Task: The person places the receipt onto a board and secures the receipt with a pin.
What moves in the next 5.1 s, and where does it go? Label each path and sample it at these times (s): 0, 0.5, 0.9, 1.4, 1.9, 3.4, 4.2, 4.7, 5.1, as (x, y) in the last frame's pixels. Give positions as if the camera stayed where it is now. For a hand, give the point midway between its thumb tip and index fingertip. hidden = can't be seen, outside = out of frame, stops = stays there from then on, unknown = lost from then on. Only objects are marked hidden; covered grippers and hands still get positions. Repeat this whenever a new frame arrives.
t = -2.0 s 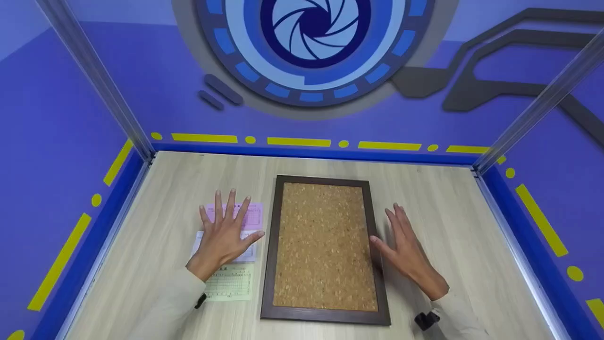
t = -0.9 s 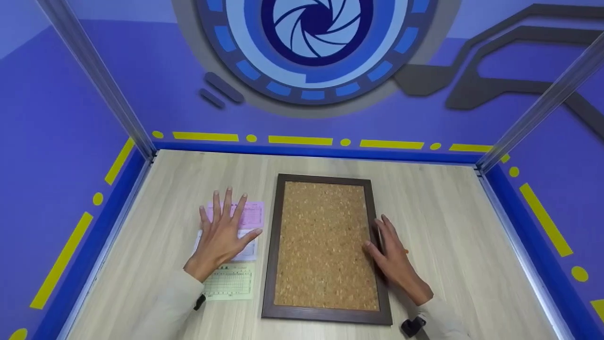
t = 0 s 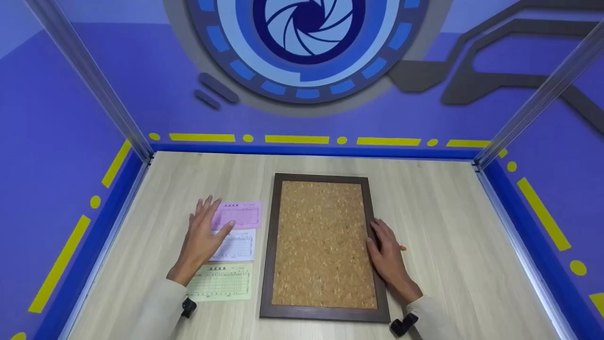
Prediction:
left hand: (231, 214) (217, 219) (209, 219) (202, 215) (206, 213) (212, 213) stops

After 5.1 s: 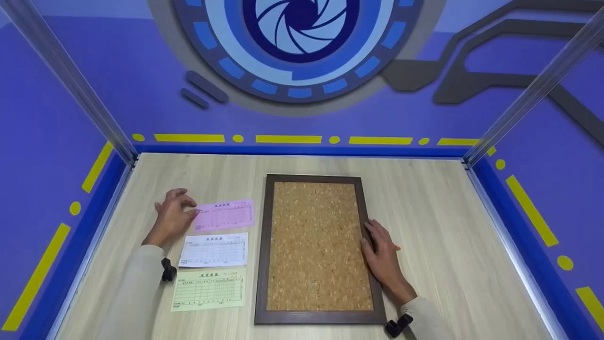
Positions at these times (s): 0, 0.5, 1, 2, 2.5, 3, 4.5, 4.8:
pink receipt: (224, 215) (223, 215) (218, 211) (218, 206) (221, 205) (222, 203) (241, 202) (246, 203)
left hand: (200, 212) (200, 212) (196, 204) (194, 198) (197, 195) (198, 194) (215, 196) (220, 197)
right hand: (366, 234) (366, 234) (367, 233) (366, 233) (366, 233) (367, 233) (342, 221) (335, 221)

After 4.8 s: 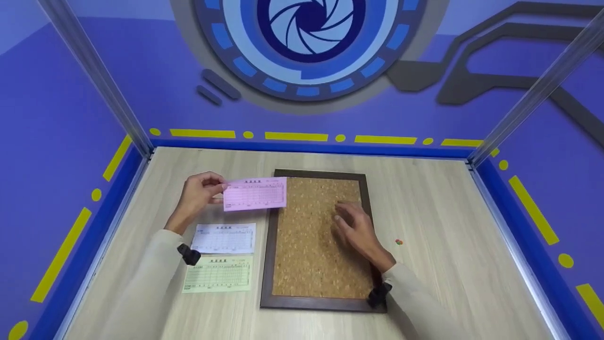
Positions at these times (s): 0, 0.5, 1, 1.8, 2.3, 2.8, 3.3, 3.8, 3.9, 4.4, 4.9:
pink receipt: (255, 194) (272, 193) (282, 193) (292, 191) (302, 192) (312, 193) (316, 198) (320, 201) (320, 201) (322, 204) (322, 206)
left hand: (231, 187) (246, 188) (256, 187) (266, 186) (276, 186) (288, 184) (293, 188) (296, 191) (296, 192) (299, 195) (300, 197)
right hand: (339, 214) (327, 211) (324, 207) (325, 208) (334, 211) (343, 214) (346, 218) (349, 221) (350, 221) stops

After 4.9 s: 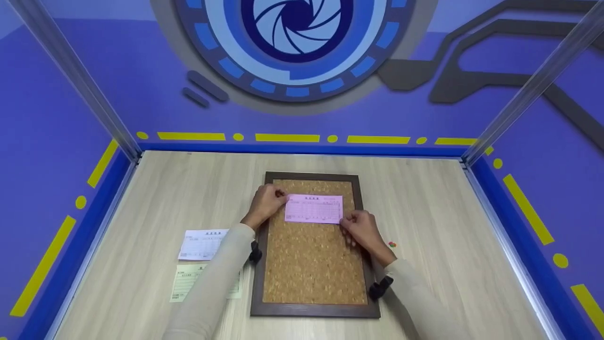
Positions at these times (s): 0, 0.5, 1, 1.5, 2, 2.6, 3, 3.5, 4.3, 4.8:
right hand: (345, 228) (346, 228) (346, 228) (346, 228) (345, 227) (352, 228) (361, 229) (374, 227) (391, 233) (392, 238)

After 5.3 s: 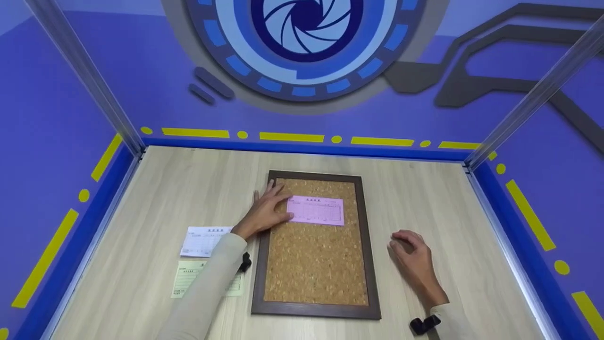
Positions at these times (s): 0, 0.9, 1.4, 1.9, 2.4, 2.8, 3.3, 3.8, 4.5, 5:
right hand: (394, 241) (392, 247) (393, 248) (392, 247) (393, 248) (395, 251) stops

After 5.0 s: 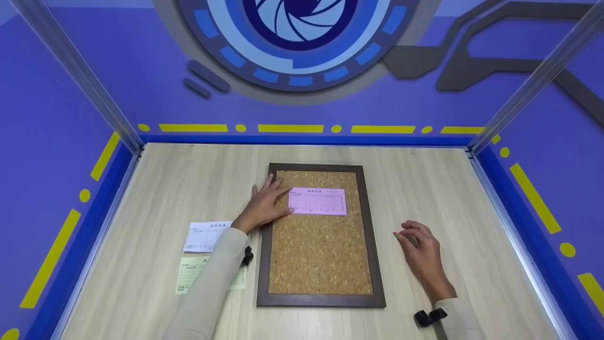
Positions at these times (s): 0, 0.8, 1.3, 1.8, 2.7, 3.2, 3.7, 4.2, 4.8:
red-orange pin: (395, 233) (400, 232) (397, 217) (378, 205) (354, 191) (345, 191) (335, 190) (328, 189) (321, 188)
right hand: (400, 239) (403, 236) (401, 223) (382, 212) (359, 199) (349, 197) (339, 195) (333, 194) (326, 192)

